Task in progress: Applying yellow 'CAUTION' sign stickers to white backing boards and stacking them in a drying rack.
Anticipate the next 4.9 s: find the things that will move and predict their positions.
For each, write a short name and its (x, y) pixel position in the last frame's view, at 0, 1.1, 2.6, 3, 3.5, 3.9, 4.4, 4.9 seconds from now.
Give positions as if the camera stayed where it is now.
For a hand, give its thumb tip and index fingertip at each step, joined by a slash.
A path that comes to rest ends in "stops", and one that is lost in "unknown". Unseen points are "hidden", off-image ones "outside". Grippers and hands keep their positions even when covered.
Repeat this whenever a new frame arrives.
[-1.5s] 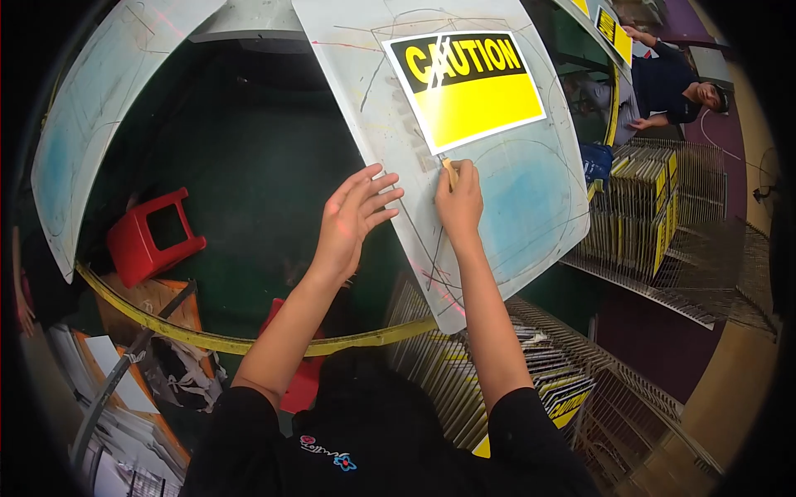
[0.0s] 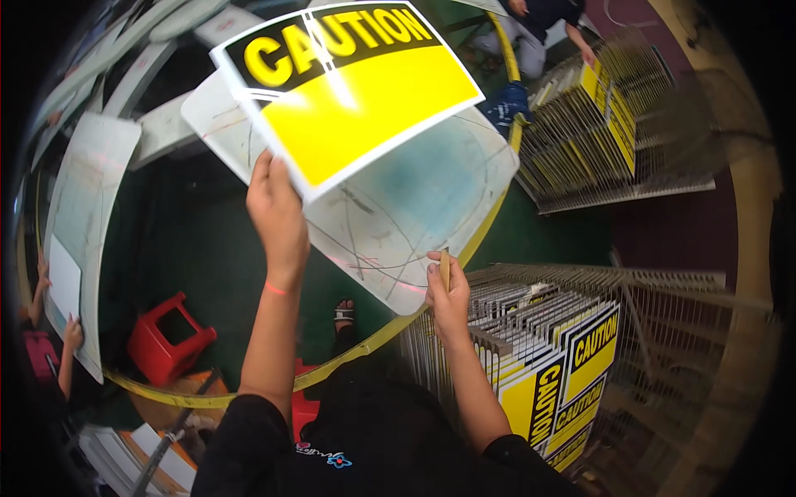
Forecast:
yellow CAUTION sign: (346, 89) (593, 438) (577, 418) (584, 413) stops
yellow CAUTION sign: outside outside outside outside outside outside outside (347, 102)
small tan scraper tool: (444, 268) (569, 463) (566, 443) (573, 448) (589, 417) (494, 289) (346, 181) (341, 163)
left hand: (282, 157)/(293, 144) (549, 452)/(556, 428) (533, 444)/(539, 425) (533, 449)/(538, 429) (517, 434)/(520, 407) (396, 344)/(392, 316) (305, 215)/(308, 204) (312, 173)/(314, 170)
right hand: (435, 266)/(433, 257) (566, 458)/(567, 452) (562, 439)/(563, 435) (572, 449)/(570, 447) (592, 422)/(592, 409) (493, 299)/(500, 279) (346, 188)/(350, 176) (340, 169)/(346, 159)

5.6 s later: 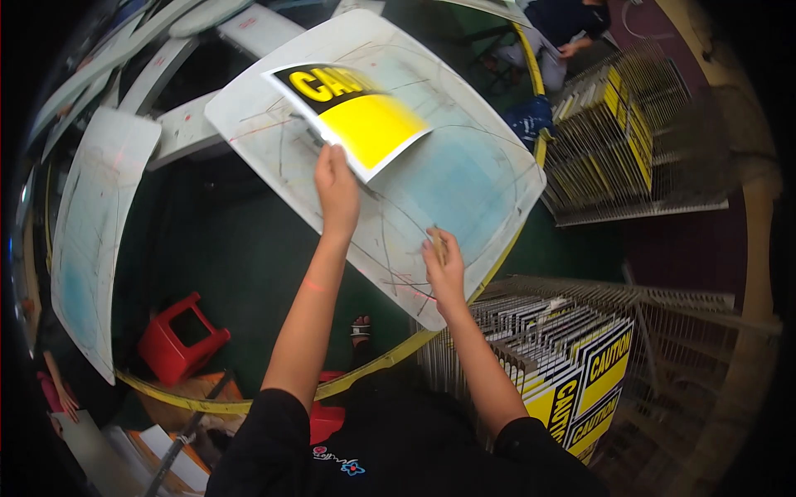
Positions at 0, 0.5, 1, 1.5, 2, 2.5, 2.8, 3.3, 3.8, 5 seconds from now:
yellow CAUTION sign: (352, 116) (600, 311) (617, 460) outside outside outside outside stops
small tan scraper tool: (438, 244) (592, 351) (575, 490) outside outside outside outside outside hidden hidden
left hand: (337, 149)/(355, 149) (489, 352)/(495, 319) (552, 469)/(566, 453) (525, 486)/(522, 478) (511, 484)/(508, 477) (514, 481)/(513, 470) (514, 484)/(513, 473) (514, 487)/(513, 475) (528, 462)/(529, 450) (489, 391)/(492, 377)
right hand: (430, 241)/(432, 233) (592, 348)/(589, 324) (574, 484)/(578, 477) outside outside outside outside outside outside (519, 391)/(514, 386)

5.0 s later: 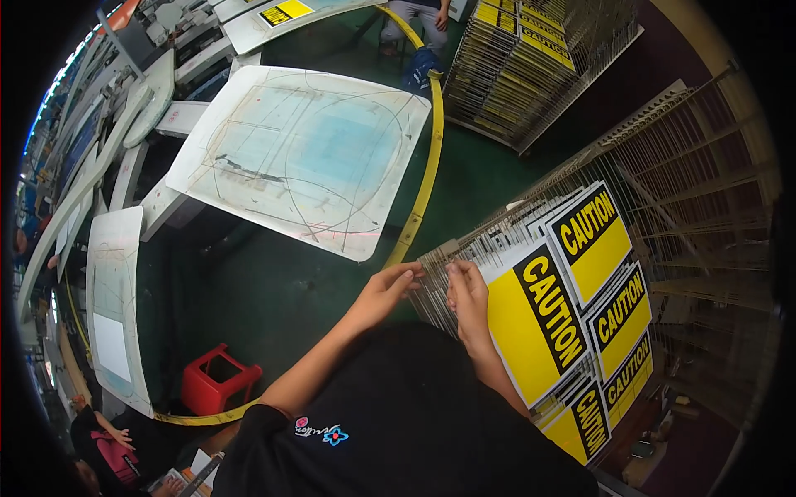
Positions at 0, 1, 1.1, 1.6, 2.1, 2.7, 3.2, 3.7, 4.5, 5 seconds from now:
small tan scraper tool: hidden (461, 248) (461, 247) (461, 246) (461, 248) (452, 296) (451, 292) (467, 304) (466, 283) (454, 286)
right hand: (453, 268)/(448, 266) (462, 253)/(466, 243) (462, 254)/(467, 240) (461, 259)/(465, 236) (460, 261)/(467, 242) (454, 299)/(456, 288) (455, 299)/(455, 286) (470, 311)/(471, 299) (471, 288)/(471, 283) (439, 281)/(449, 281)

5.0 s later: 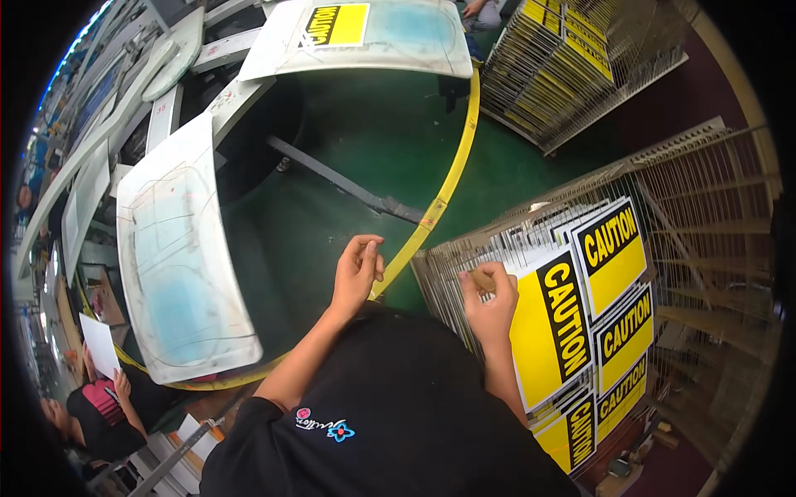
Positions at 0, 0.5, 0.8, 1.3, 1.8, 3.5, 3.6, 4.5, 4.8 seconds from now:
yellow CAUTION sign: (335, 25) (335, 25) (335, 25) (335, 25) (258, 93) (342, 56) (414, 73) (636, 424) (622, 415)
small tan scraper tool: (480, 281) (409, 237) (335, 169) (307, 140) (304, 139) (446, 222) (490, 246) (600, 456) (616, 439)
left hand: (375, 242)/(383, 250) (346, 230)/(353, 236) (304, 199)/(313, 201) (279, 146)/(284, 147) (278, 142)/(284, 145) (275, 133)/(287, 130) (299, 182)/(292, 152) (549, 454)/(554, 451) (532, 441)/(537, 439)
right hand: (466, 273)/(476, 274) (404, 240)/(408, 233) (339, 170)/(343, 168) (308, 139)/(313, 136) (305, 138)/(310, 136) (446, 224)/(445, 219) (475, 236)/(470, 234) (607, 444)/(605, 440) (617, 429)/(615, 426)

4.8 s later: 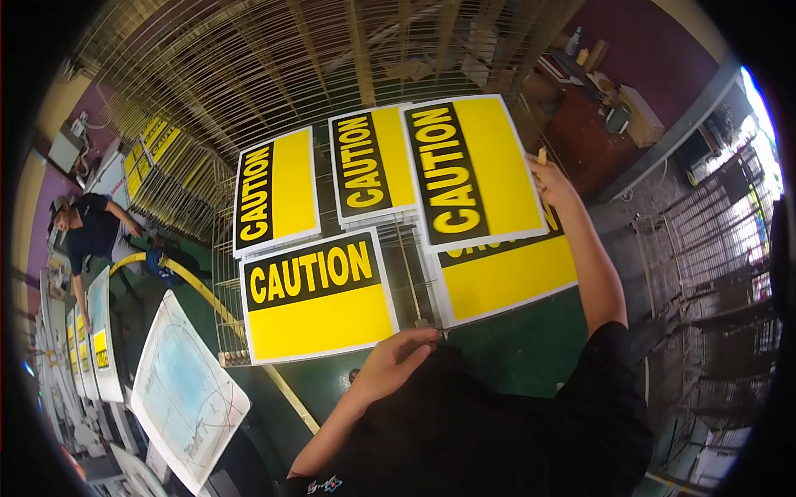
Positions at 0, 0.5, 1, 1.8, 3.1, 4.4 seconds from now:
yellow CAUTION sign: (475, 169) (483, 142) stops
small tan scraper tool: (542, 157) (535, 129) (534, 116) hidden hidden (198, 422)
wire drying rack shelf: (342, 50) (342, 50) (342, 50) outside (374, 217) (374, 217)
left hand: (430, 352)/(438, 337) (408, 357)/(410, 342) (408, 352)/(411, 338) (372, 363)/(378, 345) (255, 398)/(270, 396) (245, 481)/(247, 472)
right hand: (526, 156)/(520, 157) (521, 130)/(519, 134) (532, 116)/(536, 121) outside (402, 282)/(409, 278) (199, 423)/(195, 420)

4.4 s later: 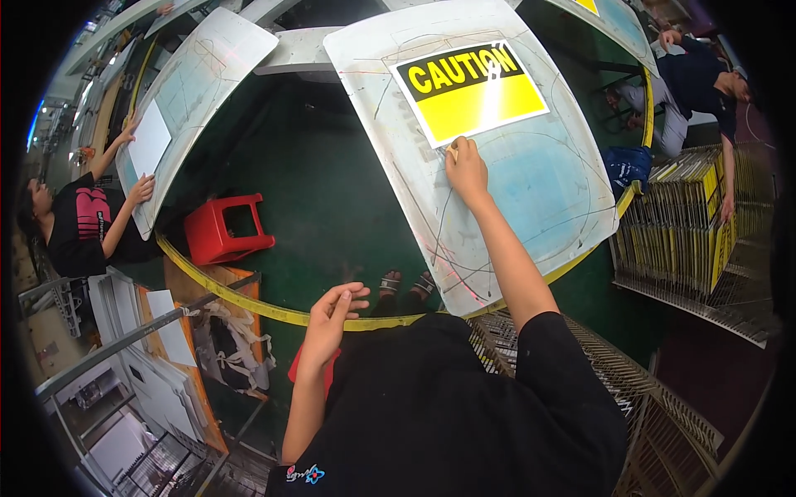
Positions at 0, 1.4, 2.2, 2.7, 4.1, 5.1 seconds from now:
yellow CAUTION sign: (470, 91) (485, 72) (529, 479) (500, 449) stops
yellow CAUTION sign: (586, 6) (586, 6) (586, 6) (586, 6) (586, 6) (485, 98)
small tan scraper tool: (451, 152) (472, 293) hidden hidden (449, 317) (453, 154)
left hand: (348, 290)/(361, 285) (440, 83)/(453, 88) (545, 430)/(554, 418) (507, 414)/(523, 396) (405, 267)/(413, 258) (414, 142)/(421, 143)
right hand: (449, 152)/(456, 147) (471, 291)/(476, 290) (456, 394)/(459, 391) (447, 397)/(449, 394) (444, 318)/(452, 311) (449, 153)/(456, 147)

